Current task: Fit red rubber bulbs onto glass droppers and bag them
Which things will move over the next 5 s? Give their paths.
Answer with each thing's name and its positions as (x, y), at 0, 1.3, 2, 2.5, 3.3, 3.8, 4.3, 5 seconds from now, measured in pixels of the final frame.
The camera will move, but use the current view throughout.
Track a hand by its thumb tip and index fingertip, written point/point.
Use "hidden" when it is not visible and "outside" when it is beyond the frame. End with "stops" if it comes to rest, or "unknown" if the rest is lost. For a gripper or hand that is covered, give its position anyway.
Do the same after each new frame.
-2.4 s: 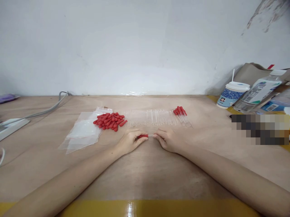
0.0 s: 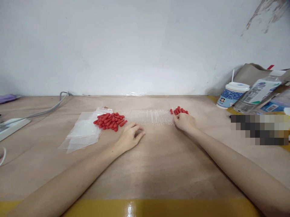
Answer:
red rubber bulb: (123, 123) (143, 129) (144, 134) (142, 132) (143, 136) (145, 133) (176, 112) hidden
clear glass dropper tube: hidden (154, 129) (153, 134) (154, 131) (153, 135) (156, 136) (181, 118) hidden
left hand: (143, 131)/(143, 131) (144, 131)/(146, 129) (146, 135)/(148, 136) (146, 133)/(148, 131) (147, 138)/(149, 135) (147, 137)/(148, 130) (145, 135)/(147, 133) (145, 135)/(147, 134)
right hand: (175, 117)/(176, 120) (159, 130)/(158, 132) (157, 133)/(154, 136) (158, 132)/(158, 133) (154, 135)/(156, 140) (157, 136)/(162, 141) (177, 116)/(180, 121) (190, 119)/(195, 121)

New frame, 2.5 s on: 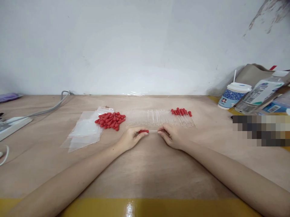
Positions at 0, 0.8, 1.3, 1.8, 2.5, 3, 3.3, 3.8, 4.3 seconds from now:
red rubber bulb: (144, 131) (145, 136) (147, 133) (177, 112) hidden hidden hidden hidden hidden
clear glass dropper tube: (155, 131) (154, 135) (157, 135) (182, 118) hidden hidden hidden hidden hidden
right hand: (160, 131)/(159, 132) (155, 134)/(157, 140) (159, 136)/(163, 141) (178, 116)/(181, 121) (191, 119)/(196, 121) (183, 115)/(185, 120) (176, 116)/(178, 118) (174, 118)/(175, 118) (170, 117)/(171, 119)

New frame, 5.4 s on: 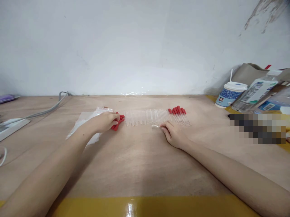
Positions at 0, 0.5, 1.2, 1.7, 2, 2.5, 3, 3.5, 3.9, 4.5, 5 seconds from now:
red rubber bulb: (116, 121) (144, 132) (145, 131) (146, 135) (143, 134) (143, 135) (142, 137) (150, 126) (174, 109) hidden hidden
clear glass dropper tube: (158, 126) (158, 128) (154, 132) (154, 134) (155, 133) (154, 134) (153, 136) (160, 129) (179, 116) hidden hidden
left hand: (116, 122)/(117, 125) (146, 136)/(141, 135) (146, 133)/(148, 133) (148, 136)/(150, 137) (148, 136)/(149, 132) (148, 137)/(149, 134) (148, 139)/(150, 136) (146, 135)/(146, 123) (146, 135)/(147, 132) stops
right hand: (164, 128)/(161, 129) (162, 130)/(157, 129) (157, 134)/(150, 132) (158, 134)/(150, 134) (159, 134)/(155, 132) (157, 135)/(156, 136) (153, 135)/(157, 143) (162, 130)/(162, 132) (175, 112)/(178, 117) (172, 115)/(173, 119) (172, 117)/(171, 114)

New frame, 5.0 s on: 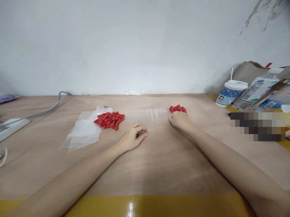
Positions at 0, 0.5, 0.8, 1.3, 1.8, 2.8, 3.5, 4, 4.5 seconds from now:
red rubber bulb: hidden hidden hidden (144, 130) (144, 129) (144, 134) (144, 135) (172, 104) (174, 108)
clear glass dropper tube: hidden (157, 130) (156, 131) (160, 126) (154, 131) (155, 134) (154, 135) (178, 112) (179, 115)
left hand: (146, 135)/(148, 132) (119, 123)/(118, 123) (116, 123)/(117, 125) (144, 130)/(144, 131) (147, 131)/(148, 131) (148, 137)/(149, 135) (147, 138)/(149, 135) (145, 134)/(147, 125) (145, 134)/(147, 127)
right hand: (172, 116)/(171, 113) (163, 130)/(166, 132) (160, 133)/(162, 131) (164, 127)/(164, 129) (158, 133)/(156, 134) (160, 134)/(156, 136) (155, 135)/(155, 138) (176, 112)/(178, 117) (175, 112)/(181, 119)

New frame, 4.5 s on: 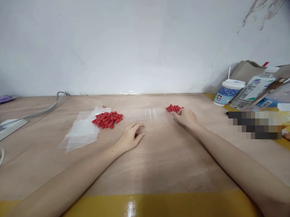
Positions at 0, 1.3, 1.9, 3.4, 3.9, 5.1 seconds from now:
left hand: (144, 134)/(145, 127) (144, 134)/(145, 134) (144, 134)/(146, 133) (144, 133)/(145, 133) (132, 122)/(130, 123) (146, 132)/(147, 133)
right hand: (173, 112)/(179, 119) (187, 111)/(184, 111) (190, 117)/(184, 115) (167, 115)/(169, 117) (162, 129)/(159, 129) (160, 131)/(158, 130)

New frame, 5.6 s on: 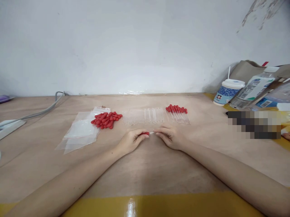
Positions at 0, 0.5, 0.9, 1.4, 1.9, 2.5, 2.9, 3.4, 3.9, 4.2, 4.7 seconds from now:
red rubber bulb: (146, 133) (146, 134) (145, 132) (143, 136) (145, 139) (157, 122) (177, 107) hidden hidden hidden hidden
clear glass dropper tube: (155, 132) (154, 133) (154, 131) (153, 135) (152, 138) (167, 127) (183, 111) hidden hidden hidden hidden
clear glass dropper tube: hidden hidden hidden hidden hidden hidden hidden hidden hidden (161, 117) (155, 126)
left hand: (147, 136)/(150, 134) (148, 136)/(150, 135) (146, 134)/(149, 132) (148, 138)/(149, 135) (148, 140)/(150, 137) (146, 136)/(148, 128) (146, 136)/(148, 136) (146, 136)/(149, 135) (147, 136)/(150, 136) (141, 128)/(141, 131) (118, 112)/(116, 112)
right hand: (158, 134)/(153, 133) (161, 133)/(153, 133) (161, 133)/(155, 132) (158, 136)/(155, 137) (153, 137)/(153, 142) (165, 128)/(169, 134) (179, 112)/(180, 115) (175, 112)/(177, 114) (167, 115)/(167, 115) (163, 119)/(162, 120) (162, 129)/(157, 127)

